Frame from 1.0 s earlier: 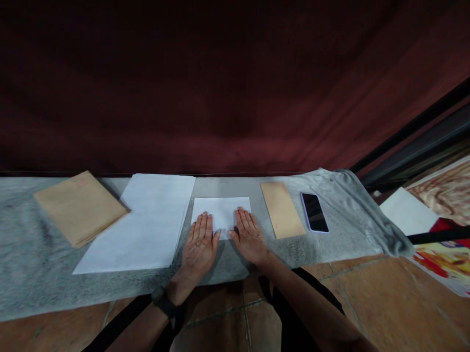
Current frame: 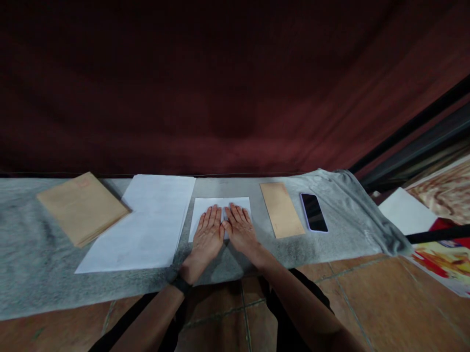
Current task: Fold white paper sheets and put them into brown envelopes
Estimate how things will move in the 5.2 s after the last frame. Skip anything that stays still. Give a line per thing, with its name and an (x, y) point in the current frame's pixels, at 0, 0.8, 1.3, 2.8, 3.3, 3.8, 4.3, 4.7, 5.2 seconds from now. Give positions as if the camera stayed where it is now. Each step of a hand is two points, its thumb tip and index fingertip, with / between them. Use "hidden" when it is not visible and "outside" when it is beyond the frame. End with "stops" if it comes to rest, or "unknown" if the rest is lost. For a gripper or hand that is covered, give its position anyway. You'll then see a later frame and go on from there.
left hand: (220, 226)/(219, 210) (215, 216)/(208, 203) (223, 223)/(213, 208) (204, 222)/(197, 213) (201, 237)/(202, 215) (211, 230)/(206, 220) (227, 234)/(221, 216) (218, 230)/(210, 214) (207, 226)/(203, 211)
right hand: (225, 223)/(225, 210) (234, 213)/(240, 200) (243, 212)/(250, 201) unknown

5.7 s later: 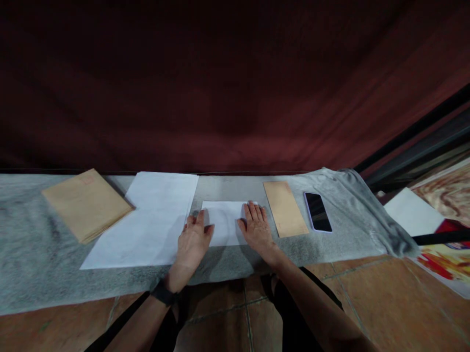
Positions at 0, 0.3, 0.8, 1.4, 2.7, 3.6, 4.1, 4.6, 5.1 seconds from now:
left hand: (209, 225)/(201, 212) (206, 226)/(200, 213) (225, 233)/(228, 215) (221, 227)/(215, 210) (226, 219)/(222, 204) (230, 230)/(235, 215) (230, 234)/(233, 218) (233, 234)/(232, 217) (234, 232)/(233, 217)
right hand: (240, 221)/(245, 206) (240, 221)/(245, 206) (230, 228)/(231, 211) (236, 225)/(242, 209) (236, 219)/(243, 204) (241, 220)/(247, 206) (234, 231)/(236, 217) (245, 229)/(248, 213) (244, 221)/(244, 206)

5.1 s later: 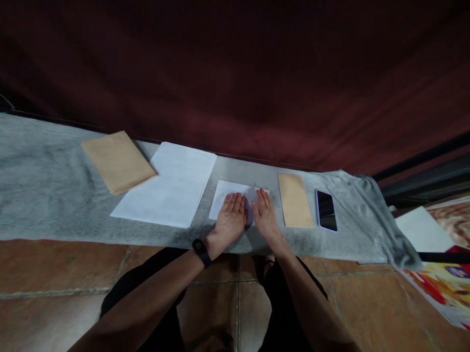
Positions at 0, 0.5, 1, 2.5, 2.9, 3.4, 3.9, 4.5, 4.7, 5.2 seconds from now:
left hand: (243, 213)/(244, 199) (240, 202)/(241, 189) (232, 198)/(228, 184) (237, 201)/(234, 187) (241, 203)/(239, 188) (242, 205)/(241, 191) (239, 204)/(237, 189) (243, 205)/(244, 192) (238, 201)/(236, 187) (227, 200)/(221, 185)

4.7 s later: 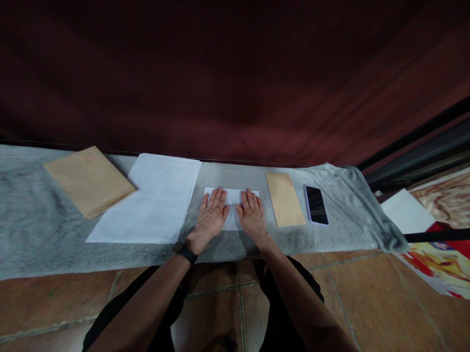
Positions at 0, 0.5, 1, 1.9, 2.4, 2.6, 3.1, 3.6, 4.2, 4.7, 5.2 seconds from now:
left hand: (227, 207)/(225, 193) (216, 207)/(208, 193) (204, 208)/(206, 192) (230, 218)/(232, 201) (233, 218)/(233, 201) (233, 218)/(233, 201) (230, 216)/(231, 200) (226, 207)/(222, 193) (228, 207)/(225, 193) (219, 210)/(214, 194) (227, 228)/(227, 210)
right hand: (238, 206)/(243, 193) (244, 206)/(250, 193) (245, 207)/(251, 194) (234, 210)/(233, 197) (235, 209)/(236, 196) (236, 209)/(238, 196) (241, 209)/(247, 195) (239, 205)/(243, 193) (234, 207)/(240, 194) (244, 208)/(251, 196) (233, 226)/(237, 209)

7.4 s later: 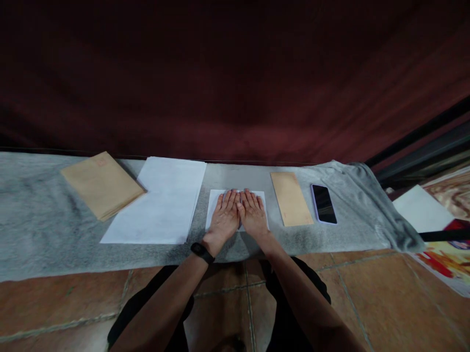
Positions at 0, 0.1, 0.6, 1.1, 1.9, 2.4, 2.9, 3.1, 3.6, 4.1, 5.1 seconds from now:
left hand: (236, 210)/(238, 196) (237, 210)/(239, 196) (240, 210)/(238, 195) (230, 207)/(222, 192) (230, 212)/(225, 195) (228, 217)/(224, 200) (237, 218)/(237, 201) (232, 216)/(230, 199) (235, 209)/(237, 194) (226, 208)/(221, 192) (234, 211)/(226, 195)
right hand: (239, 205)/(241, 194) (240, 206)/(241, 194) (246, 208)/(249, 195) (253, 209)/(258, 195) (253, 212)/(258, 197) (248, 217)/(251, 201) (243, 214)/(244, 199) (245, 214)/(249, 199) (239, 207)/(240, 195) (250, 208)/(257, 194) (259, 207)/(260, 210)

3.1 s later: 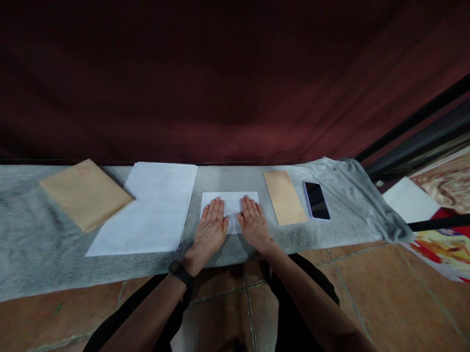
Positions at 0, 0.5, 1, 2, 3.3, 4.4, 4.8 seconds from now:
folded white paper sheet: (230, 212) (231, 212) (231, 212) (232, 211) (246, 195) (234, 207) (234, 206)
left hand: (226, 219)/(223, 202) (229, 211)/(230, 196) (219, 211)/(214, 195) (228, 213)/(219, 198) (211, 195)/(215, 188) (213, 217)/(229, 206) (215, 227)/(233, 219)
right hand: (239, 215)/(242, 200) (233, 209)/(233, 197) (244, 210)/(251, 195) (252, 208)/(254, 211) (270, 203)/(269, 200) (250, 219)/(252, 220) (241, 232)/(232, 240)

